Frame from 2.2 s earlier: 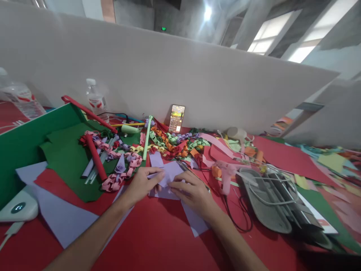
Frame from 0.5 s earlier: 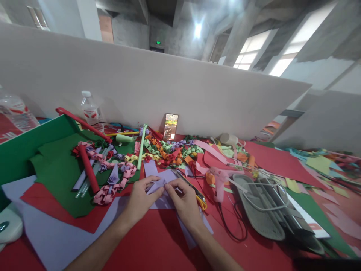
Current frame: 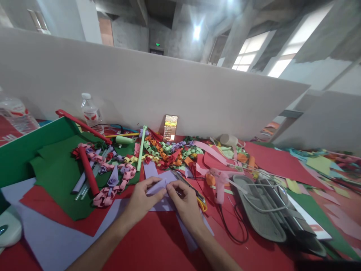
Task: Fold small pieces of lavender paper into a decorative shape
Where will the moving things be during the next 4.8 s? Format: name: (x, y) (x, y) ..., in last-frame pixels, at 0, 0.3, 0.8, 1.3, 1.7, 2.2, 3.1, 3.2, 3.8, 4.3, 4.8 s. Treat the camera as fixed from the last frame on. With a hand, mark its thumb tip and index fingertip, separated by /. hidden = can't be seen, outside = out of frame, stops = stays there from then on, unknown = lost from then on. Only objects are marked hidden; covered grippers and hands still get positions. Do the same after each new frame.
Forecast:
left hand: (166, 189)/(165, 183) (159, 181)/(157, 177) (163, 187)/(164, 186) (164, 186)/(164, 184) (164, 184)/(162, 185) (167, 187)/(167, 186) (162, 183)/(161, 181) (161, 182)/(161, 181) (162, 182)/(160, 180) (164, 185)/(162, 185) (164, 185)/(163, 186)
right hand: (167, 185)/(167, 191) (166, 188)/(167, 195) (168, 187)/(169, 185) (171, 185)/(171, 187) (171, 186)/(171, 188) (173, 185)/(172, 190) (171, 191)/(165, 190) (172, 192)/(164, 190) (168, 186)/(169, 181) (165, 187)/(171, 195) (163, 190)/(172, 198)

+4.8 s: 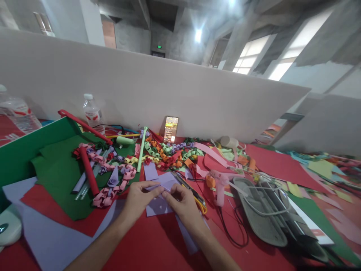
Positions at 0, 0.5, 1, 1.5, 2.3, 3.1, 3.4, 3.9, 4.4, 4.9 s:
left hand: (164, 187)/(162, 187) (161, 184)/(161, 183) (164, 186)/(164, 191) (163, 183)/(162, 185) (164, 183)/(163, 182) (164, 185)/(163, 183) (166, 188)/(166, 181) (163, 186)/(163, 181) (168, 191)/(169, 190) (168, 194)/(171, 189)
right hand: (163, 191)/(172, 199) (161, 192)/(164, 198) (167, 185)/(168, 193) (165, 184)/(164, 192) (168, 185)/(168, 190) (170, 186)/(170, 181) (169, 187)/(169, 182) (169, 186)/(164, 180) (174, 190)/(167, 184) (174, 192)/(168, 187)

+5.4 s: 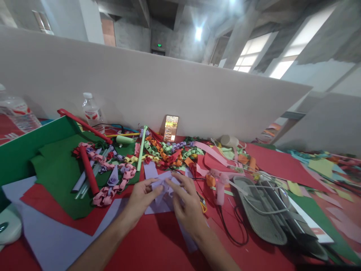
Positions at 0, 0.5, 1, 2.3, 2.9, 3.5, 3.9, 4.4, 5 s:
small folded lavender paper piece: (164, 187) (164, 188) (164, 190) (163, 194) (163, 198) (163, 197) (162, 187) stops
left hand: (165, 185)/(165, 181) (167, 188)/(167, 188) (163, 183)/(163, 188) (164, 186)/(166, 189) (166, 187)/(167, 194) (167, 188)/(168, 194) (162, 182)/(162, 186) (156, 177)/(153, 174) (163, 185)/(160, 177)
right hand: (175, 191)/(165, 179) (167, 187)/(167, 188) (167, 186)/(170, 195) (165, 187)/(168, 193) (167, 186)/(173, 195) (166, 186)/(166, 193) (169, 185)/(168, 184) (164, 194)/(164, 187) (167, 186)/(171, 190)

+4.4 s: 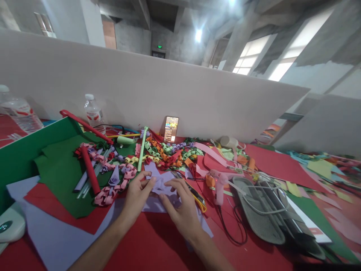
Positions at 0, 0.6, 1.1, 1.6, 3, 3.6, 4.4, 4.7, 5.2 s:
left hand: (157, 177)/(154, 174) (163, 185)/(160, 177) (163, 186)/(163, 184) (163, 186)/(165, 191) (158, 180)/(161, 182) (159, 180)/(162, 179) (163, 186)/(164, 181) (163, 185)/(164, 181) (167, 189)/(167, 181)
right hand: (164, 194)/(164, 187) (168, 186)/(171, 190) (168, 187)/(171, 190) (168, 187)/(172, 189) (165, 195)/(163, 192) (165, 193)/(165, 192) (163, 201)/(161, 198) (165, 198)/(163, 197) (164, 192)/(169, 189)

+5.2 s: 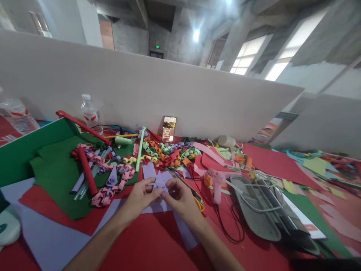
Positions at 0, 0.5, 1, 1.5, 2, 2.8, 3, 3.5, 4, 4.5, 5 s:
left hand: (164, 188)/(164, 181) (163, 186)/(163, 183) (162, 188)/(161, 183) (161, 186)/(159, 184) (162, 187)/(161, 186) (161, 185)/(158, 183) (161, 183)/(157, 178) (161, 184)/(157, 189) (163, 185)/(160, 192) (161, 182)/(159, 183) (163, 185)/(160, 183)
right hand: (162, 192)/(167, 189) (161, 191)/(164, 193) (161, 191)/(165, 197) (162, 190)/(163, 189) (167, 188)/(166, 191) (168, 190)/(163, 190) (167, 191)/(162, 190) (165, 192)/(163, 187) (166, 191)/(164, 192) (166, 193)/(160, 190) (168, 185)/(166, 180)

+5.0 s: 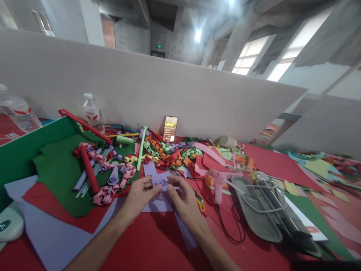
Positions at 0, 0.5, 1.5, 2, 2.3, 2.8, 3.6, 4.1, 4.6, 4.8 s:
small folded lavender paper piece: (161, 182) (159, 183) (159, 183) (160, 182) (160, 185) (160, 188) (160, 189) (160, 194) (162, 191) (162, 188)
left hand: (164, 185)/(161, 182) (163, 185)/(161, 184) (163, 187)/(154, 188) (163, 186)/(162, 183) (161, 185)/(163, 180) (162, 191)/(163, 179) (167, 195)/(166, 183) (166, 191)/(168, 189) (167, 189)/(164, 185) (166, 189)/(164, 182)
right hand: (169, 185)/(167, 179) (164, 186)/(168, 192) (165, 187)/(167, 194) (172, 183)/(171, 182) (170, 189)/(164, 180) (168, 192)/(162, 185) (167, 192)/(163, 190) (169, 189)/(167, 189) (166, 187)/(169, 177) (164, 187)/(166, 194)

